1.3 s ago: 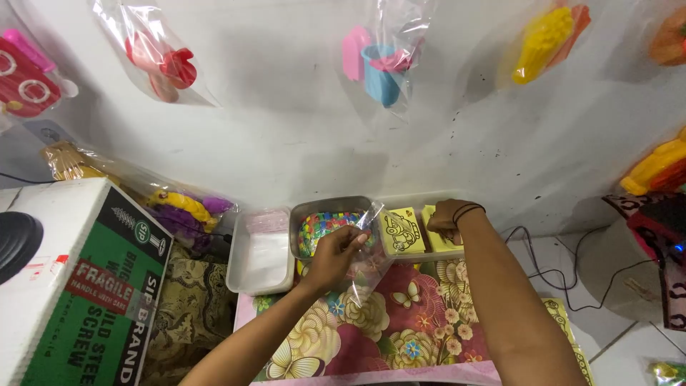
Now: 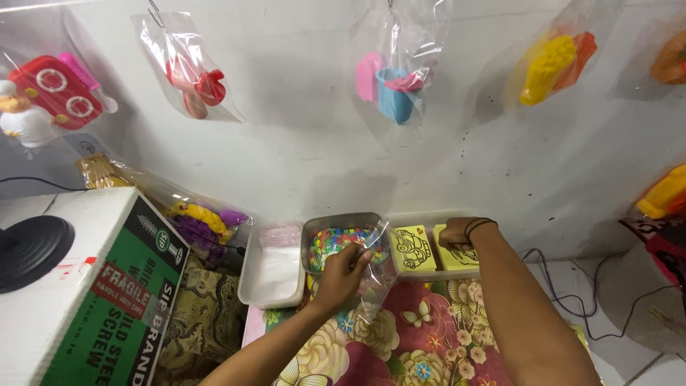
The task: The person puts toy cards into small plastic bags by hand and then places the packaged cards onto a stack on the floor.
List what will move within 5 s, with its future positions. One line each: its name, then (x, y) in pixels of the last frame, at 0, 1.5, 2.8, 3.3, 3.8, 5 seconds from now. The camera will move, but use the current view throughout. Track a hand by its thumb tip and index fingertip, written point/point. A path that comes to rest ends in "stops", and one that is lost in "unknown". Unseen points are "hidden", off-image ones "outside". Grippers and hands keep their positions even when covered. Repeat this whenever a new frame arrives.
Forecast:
small clear plastic bag: (374, 274) (374, 261) (378, 257) (376, 256) (375, 270) (382, 280)
yellow card with car drawing: hidden hidden (431, 208) (418, 218) (424, 210) (412, 241)
left hand: (368, 253)/(368, 261) (365, 241)/(368, 251) (369, 243)/(365, 260) (366, 242)/(361, 258) (367, 246)/(368, 259) (378, 258)/(384, 258)
right hand: (450, 249)/(456, 251) (450, 241)/(457, 240) (455, 199)/(455, 202) (432, 201)/(412, 214) (418, 195)/(405, 191) (404, 233)/(396, 227)

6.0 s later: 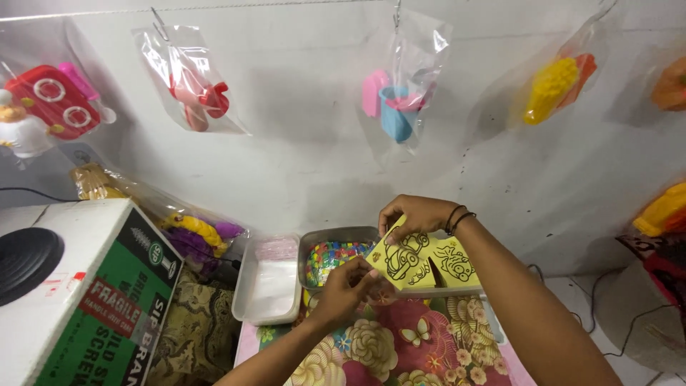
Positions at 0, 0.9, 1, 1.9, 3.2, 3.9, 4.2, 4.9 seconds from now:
small clear plastic bag: (377, 289) (372, 285) (372, 291) (370, 277) (384, 261) (340, 248) (330, 237) (330, 244)
yellow card with car drawing: (401, 255) (378, 242) (377, 249) (370, 285) (377, 264) (334, 253) (327, 245) (326, 252)
left hand: (379, 271)/(378, 279) (364, 259)/(369, 256) (364, 257)/(370, 258) (369, 255)/(371, 264) (370, 277)/(364, 257) (324, 259)/(325, 243) (314, 254)/(309, 246) (321, 264)/(316, 250)
right hand: (386, 244)/(384, 239) (391, 221)/(387, 217) (392, 229)/(385, 222) (381, 254)/(380, 253) (410, 239)/(412, 249) (376, 259)/(378, 254) (347, 264)/(354, 260) (348, 255)/(349, 253)

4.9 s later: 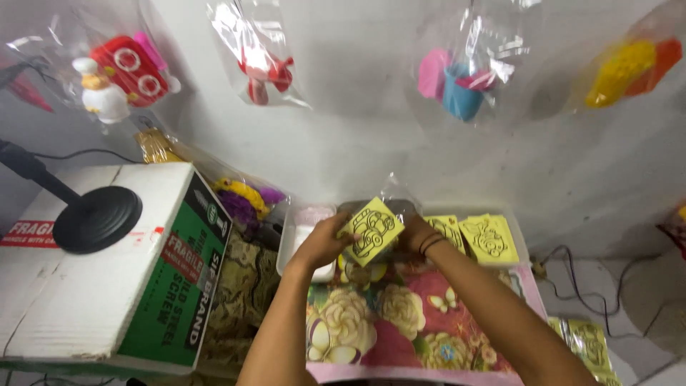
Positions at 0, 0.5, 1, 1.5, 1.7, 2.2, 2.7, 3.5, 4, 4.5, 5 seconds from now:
small clear plastic bag: (374, 223) (389, 232) (397, 242) (404, 254) (410, 257) (414, 260) (414, 262) (418, 266) (417, 254) (410, 245) (419, 245)
yellow card with car drawing: (371, 231) (385, 237) (392, 249) (397, 259) (402, 262) (407, 265) (408, 265) (409, 269) (407, 254) (402, 244) (410, 246)
small bunch of colorful beads: hidden hidden hidden hidden (436, 243) (425, 248) (424, 244) (419, 248) (410, 240) (409, 237) (411, 233)
left hand: (366, 241)/(360, 228) (376, 245)/(373, 232) (376, 255)/(375, 238) (383, 260)/(381, 245) (382, 260)/(381, 247) (389, 263)/(387, 250) (394, 264)/(396, 253) (393, 263)/(401, 250) (400, 238)/(396, 223) (406, 231)/(396, 236) (409, 236)/(400, 237)
right hand: (385, 232)/(386, 230) (386, 225)/(384, 223) (423, 211)/(428, 206) (450, 229)/(448, 223) (446, 234)/(447, 230) (440, 242)/(437, 228) (435, 242)/(438, 228) (423, 260)/(421, 253) (414, 253)/(431, 254) (418, 238)/(423, 245) (428, 231)/(444, 243)

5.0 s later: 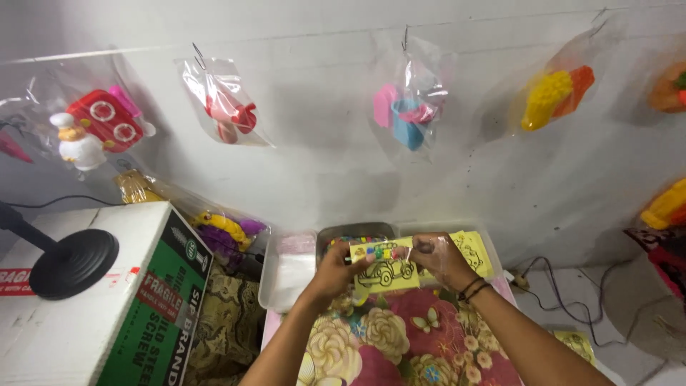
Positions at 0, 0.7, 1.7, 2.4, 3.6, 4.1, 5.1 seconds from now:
small clear plastic bag: (392, 264) (389, 261) (390, 257) (358, 238) (346, 241) (338, 233) (346, 240)
yellow card with car drawing: (384, 266) (380, 262) (382, 257) (354, 238) (342, 241) (334, 233) (342, 240)
small bunch of colorful beads: (384, 253) (381, 251) (376, 246) (340, 227) (328, 229) (319, 223) (330, 228)
left hand: (380, 256)/(373, 258) (379, 248)/(376, 255) (380, 256)/(373, 249) (347, 232)/(343, 229) (335, 231)/(331, 223) (322, 226)/(320, 219) (334, 231)/(333, 224)
right hand: (401, 250)/(418, 260) (399, 258)/(415, 266) (387, 241)/(391, 246) (403, 219)/(399, 245) (353, 308)/(347, 303) (363, 294)/(365, 292) (394, 310)/(394, 312)

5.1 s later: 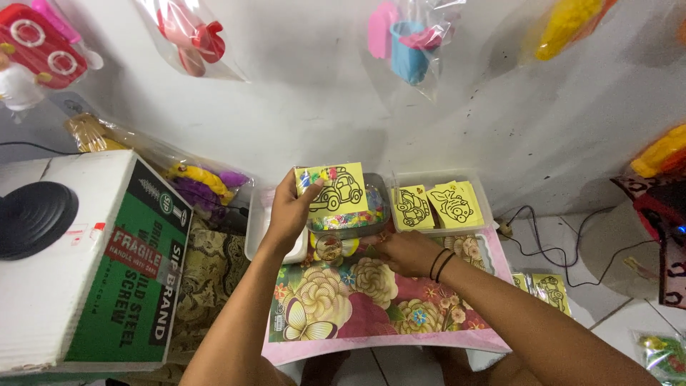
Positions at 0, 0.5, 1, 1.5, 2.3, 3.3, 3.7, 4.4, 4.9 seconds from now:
small clear plastic bag: (337, 190) (335, 194) (338, 194) (337, 194) (382, 195) (387, 198) (382, 195) (377, 187) (397, 207)
yellow card with car drawing: (332, 190) (330, 194) (333, 194) (331, 194) (373, 195) (377, 199) (371, 197) (368, 190) (391, 217)
small bunch of colorful beads: (318, 177) (317, 180) (320, 181) (319, 181) (359, 181) (361, 186) (357, 184) (352, 181) (379, 225)
left hand: (323, 180)/(322, 172) (320, 183)/(319, 175) (324, 182)/(323, 175) (320, 181)/(319, 173) (366, 183)/(363, 178) (379, 200)/(366, 181) (374, 196)/(361, 179) (370, 191)/(353, 181) (375, 213)/(359, 180)
right hand: (386, 259)/(386, 261) (399, 266)/(399, 262) (386, 262)/(388, 270) (388, 243)/(384, 242) (416, 189)/(415, 181) (405, 201)/(405, 189) (410, 192)/(403, 186) (411, 195)/(432, 148) (411, 208)/(426, 140)

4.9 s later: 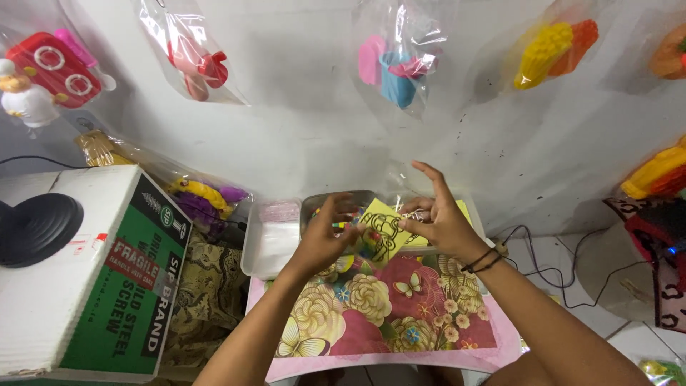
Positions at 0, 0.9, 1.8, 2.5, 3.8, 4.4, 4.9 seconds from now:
small clear plastic bag: (387, 223) (360, 202) (356, 200) (359, 202) (377, 231) (375, 236) (376, 238)
yellow card with car drawing: (382, 233) (361, 213) (358, 211) (359, 215) (377, 231) (375, 236) (376, 238)
small bunch of colorful beads: (370, 240) (365, 230) (359, 227) (360, 230) (377, 246) (376, 247) (379, 252)
left hand: (366, 228)/(352, 197) (370, 222)/(350, 183) (363, 220)/(343, 179) (364, 226)/(347, 183) (352, 213)/(353, 193) (350, 223)/(346, 220) (351, 219)/(348, 220)
right hand: (401, 224)/(415, 159) (389, 233)/(394, 176) (393, 233)/(388, 178) (389, 239)/(382, 184) (402, 221)/(394, 201) (401, 224)/(393, 213) (401, 221)/(393, 216)

